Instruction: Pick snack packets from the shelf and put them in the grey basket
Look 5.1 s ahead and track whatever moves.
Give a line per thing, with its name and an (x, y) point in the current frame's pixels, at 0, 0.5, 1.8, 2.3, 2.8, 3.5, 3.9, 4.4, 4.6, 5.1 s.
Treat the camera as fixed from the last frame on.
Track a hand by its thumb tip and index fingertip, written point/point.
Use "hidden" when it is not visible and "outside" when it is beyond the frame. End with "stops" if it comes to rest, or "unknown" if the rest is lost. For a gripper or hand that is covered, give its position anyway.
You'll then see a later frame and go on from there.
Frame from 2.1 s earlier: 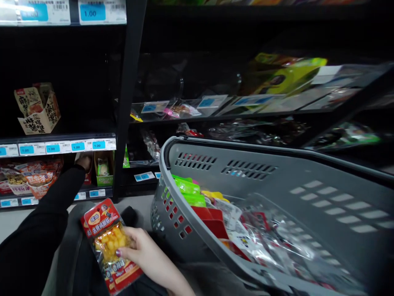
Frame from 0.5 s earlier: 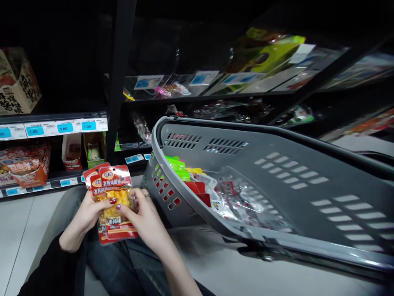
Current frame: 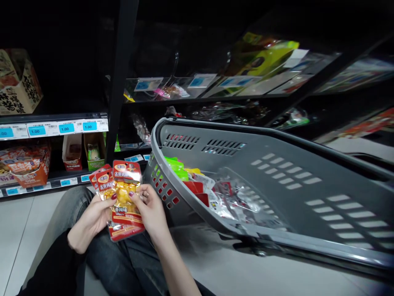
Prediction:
red snack packets with yellow filling: (108, 196) (105, 197) (112, 193) (108, 193) (106, 208) (115, 201) (109, 198) (110, 197) stops
red snack packet with yellow filling: (126, 200) (123, 195) (141, 189) (135, 188) (129, 191) (132, 192) (134, 192) (138, 206) (182, 222) (213, 219)
left hand: (118, 198)/(119, 188) (112, 188)/(111, 187) (113, 191)/(104, 177) (110, 193)/(105, 179) (107, 194)/(104, 189) (112, 188)/(112, 191) (111, 187)/(111, 199) (110, 187)/(111, 200) (111, 187)/(112, 198) (110, 188)/(111, 196)
right hand: (130, 192)/(136, 193) (128, 192)/(134, 194) (142, 197)/(137, 183) (144, 197)/(140, 185) (134, 193)/(130, 187) (127, 197)/(126, 202) (148, 187)/(146, 192) (148, 191)/(146, 194) (159, 197)/(156, 206) (172, 193)/(171, 211)

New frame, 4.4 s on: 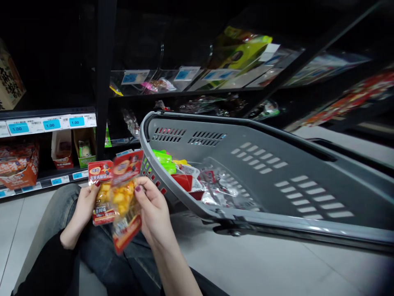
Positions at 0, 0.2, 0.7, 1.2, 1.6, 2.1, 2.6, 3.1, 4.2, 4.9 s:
red snack packets with yellow filling: (102, 193) (105, 193) (105, 194) (97, 194) (96, 196) (103, 194) (106, 191) (93, 187) (102, 191) (98, 189)
red snack packet with yellow filling: (126, 200) (167, 211) (195, 206) (153, 190) (114, 192) (116, 190) (117, 189) (118, 188) (183, 209) (123, 184)
left hand: (101, 183)/(102, 195) (101, 183)/(103, 194) (101, 184)/(103, 192) (92, 178)/(100, 184) (89, 181)/(96, 188) (98, 181)/(103, 188) (96, 183)/(102, 192) (105, 191)/(107, 185) (106, 190)/(107, 184) (96, 184)/(92, 166)
right hand: (135, 184)/(134, 187) (145, 189)/(143, 198) (159, 184)/(159, 201) (168, 200)/(158, 193) (126, 189)/(120, 195) (123, 186)/(117, 189) (120, 188)/(118, 196) (134, 186)/(133, 194) (161, 194)/(146, 208) (138, 186)/(133, 187)

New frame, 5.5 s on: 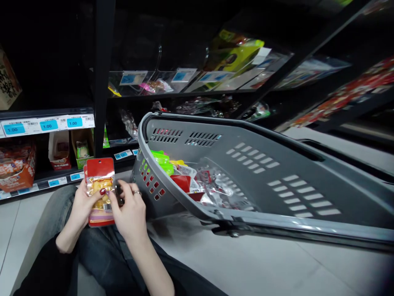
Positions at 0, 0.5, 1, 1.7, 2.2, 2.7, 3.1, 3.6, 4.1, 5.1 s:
red snack packets with yellow filling: (100, 194) (97, 198) (92, 191) (98, 195) (98, 196) (99, 197) (103, 200) (110, 203) (100, 212) (101, 200)
red snack packet with yellow filling: (112, 188) (104, 190) (123, 195) (186, 218) (349, 94) hidden hidden hidden hidden hidden
red snack packet with yellow filling: hidden hidden hidden hidden hidden hidden hidden hidden (111, 211) (198, 258)
left hand: (105, 189)/(97, 175) (106, 190)/(98, 174) (97, 183)/(94, 172) (100, 186)/(95, 175) (101, 187)/(96, 176) (102, 188)/(97, 176) (106, 191)/(102, 178) (112, 196)/(110, 187) (111, 197)/(109, 185) (105, 189)/(103, 180)
right hand: (114, 190)/(114, 184) (111, 194)/(116, 183) (135, 193)/(131, 192) (161, 197)/(156, 212) (337, 139)/(373, 141) unknown

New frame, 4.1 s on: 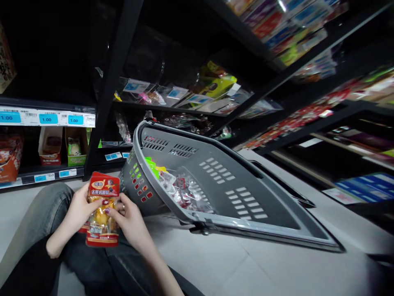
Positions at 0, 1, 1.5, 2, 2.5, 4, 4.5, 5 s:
red snack packets with yellow filling: (92, 210) (94, 198) (92, 198) (94, 199) (99, 199) (74, 177) hidden hidden
red snack packet with yellow filling: (103, 210) (184, 254) (141, 247) (177, 184) hidden hidden hidden hidden
left hand: (104, 196)/(103, 184) (99, 188)/(96, 179) (101, 189)/(96, 182) (99, 189)/(96, 179) (99, 189)/(99, 183) (72, 173)/(76, 172) outside outside
right hand: (109, 207)/(112, 203) (169, 241)/(157, 254) (169, 235)/(158, 238) (179, 186)/(187, 190) (180, 169)/(173, 175) unknown

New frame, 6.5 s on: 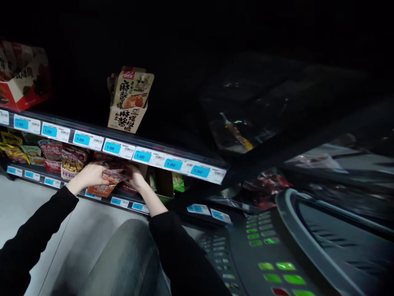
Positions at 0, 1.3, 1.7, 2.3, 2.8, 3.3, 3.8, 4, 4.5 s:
bunch of orange snack packets: (111, 173) hidden outside outside outside (213, 289) (209, 285) (203, 281) (209, 288)
right hand: (120, 161)/(119, 158) (179, 230)/(162, 212) unknown

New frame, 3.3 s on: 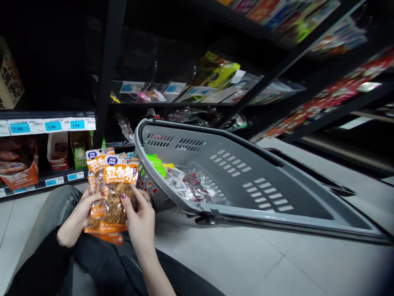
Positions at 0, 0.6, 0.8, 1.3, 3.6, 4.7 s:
orange snack packet: (118, 197) (114, 202) (113, 202) (127, 207) (153, 195) (138, 189)
left hand: (106, 193)/(103, 181) (107, 197)/(102, 180) (102, 196)/(100, 180) (104, 199)/(103, 183) (88, 197)/(94, 189) (103, 195)/(106, 184)
right hand: (125, 194)/(127, 184) (122, 199)/(122, 195) (125, 198)/(125, 203) (138, 194)/(139, 204) (183, 191)/(170, 193) (137, 193)/(139, 191)

